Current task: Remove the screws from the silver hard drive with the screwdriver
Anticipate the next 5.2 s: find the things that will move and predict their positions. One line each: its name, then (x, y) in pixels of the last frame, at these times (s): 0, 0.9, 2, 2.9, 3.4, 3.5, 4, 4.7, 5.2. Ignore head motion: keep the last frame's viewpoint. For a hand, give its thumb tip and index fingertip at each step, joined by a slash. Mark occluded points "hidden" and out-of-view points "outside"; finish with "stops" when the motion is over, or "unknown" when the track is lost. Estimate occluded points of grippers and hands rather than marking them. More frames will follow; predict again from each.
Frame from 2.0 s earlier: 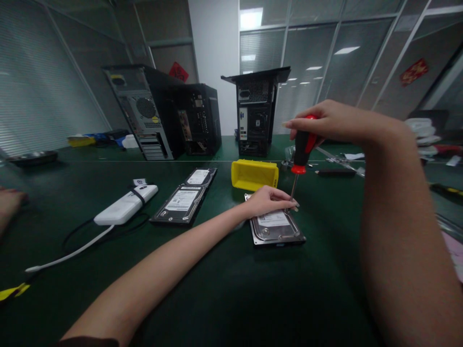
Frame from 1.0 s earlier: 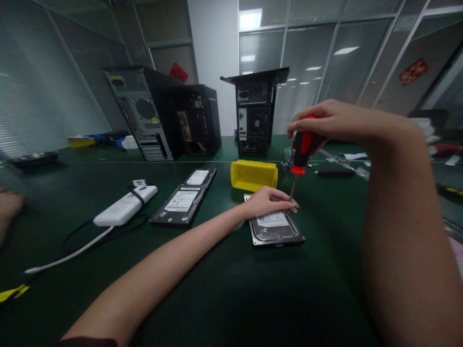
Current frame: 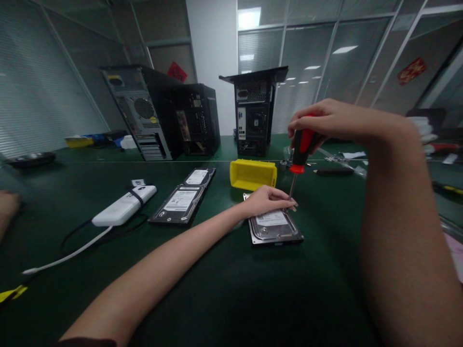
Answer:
right hand: (288, 133)/(287, 139) (284, 129)/(289, 139) (290, 130)/(291, 136) (286, 127)/(295, 141) (291, 120)/(291, 137) (290, 120)/(291, 137) (285, 125)/(288, 134) (282, 125)/(299, 143) (287, 117)/(281, 132)

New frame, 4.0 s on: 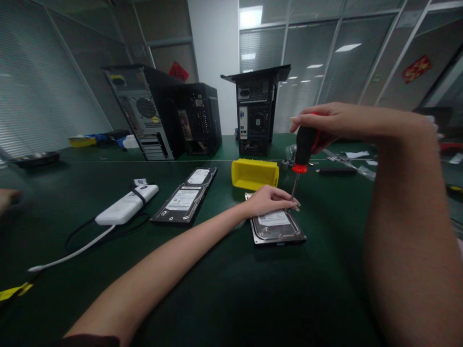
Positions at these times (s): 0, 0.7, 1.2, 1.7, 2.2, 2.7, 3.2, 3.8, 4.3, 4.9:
left hand: (297, 207)/(300, 206) (297, 207)/(300, 206) (295, 207)/(299, 205) (296, 207)/(299, 206) (291, 183)/(300, 207) (286, 178)/(299, 206) (285, 178)/(299, 207) (286, 179)/(299, 206) stops
right hand: (288, 124)/(291, 133) (285, 124)/(302, 142) (290, 116)/(283, 131) (287, 124)/(284, 131) (286, 128)/(290, 137) (287, 135)/(287, 134) (282, 141)/(280, 136) (283, 129)/(280, 135) (282, 129)/(285, 137) (280, 121)/(287, 139)

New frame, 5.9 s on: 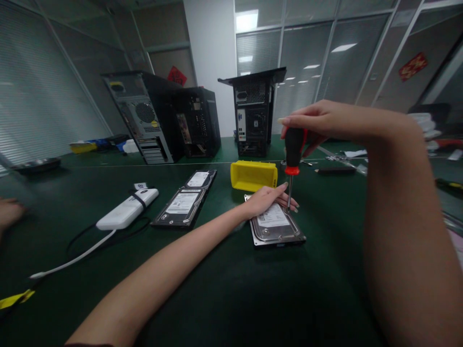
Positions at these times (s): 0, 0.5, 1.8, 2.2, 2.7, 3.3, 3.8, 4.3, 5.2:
right hand: (278, 126)/(281, 138) (278, 123)/(281, 138) (287, 128)/(281, 134) (284, 133)/(286, 139) (284, 130)/(285, 138) (286, 131)/(285, 135) (284, 133)/(289, 139) stops

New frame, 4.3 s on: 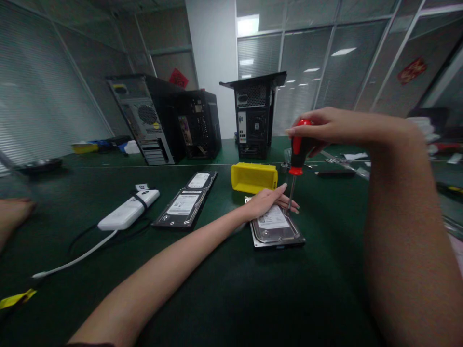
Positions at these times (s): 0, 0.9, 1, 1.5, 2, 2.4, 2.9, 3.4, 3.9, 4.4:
right hand: (284, 137)/(290, 143) (284, 139)/(292, 143) (283, 140)/(292, 144) (283, 138)/(291, 142) (282, 140)/(290, 143) (283, 140)/(291, 142) (283, 140)/(286, 142) (278, 143)/(282, 143) (279, 135)/(274, 132) (279, 137)/(284, 142)

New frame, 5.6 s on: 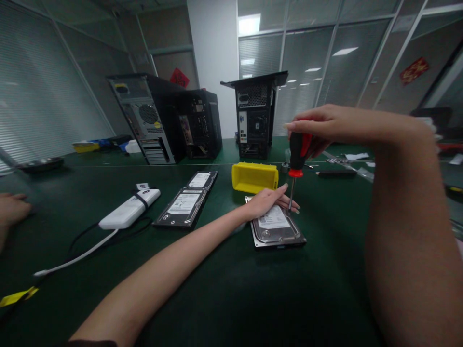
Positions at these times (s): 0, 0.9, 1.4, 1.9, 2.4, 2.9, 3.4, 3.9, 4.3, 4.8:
right hand: (281, 133)/(289, 142) (281, 137)/(292, 148) (280, 136)/(288, 147) (283, 117)/(297, 149) (289, 119)/(299, 142) (283, 120)/(295, 145) (289, 125)/(285, 140) (283, 133)/(290, 145) (280, 134)/(285, 144) (287, 125)/(290, 145)

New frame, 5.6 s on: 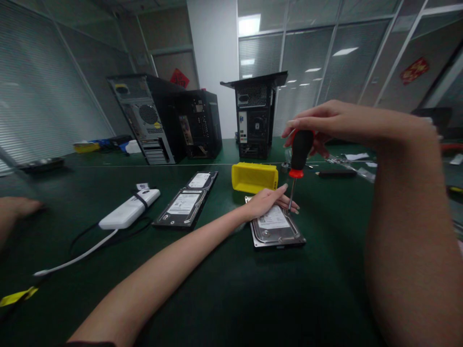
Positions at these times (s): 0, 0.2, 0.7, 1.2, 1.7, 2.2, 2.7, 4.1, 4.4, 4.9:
left hand: (287, 185)/(299, 210) (287, 186)/(299, 211) (288, 185)/(299, 210) (288, 185)/(300, 210) (288, 185)/(300, 210) (288, 185)/(299, 210) (288, 185)/(300, 210) (284, 213)/(293, 214) (277, 203)/(283, 204) (271, 204)/(276, 200)

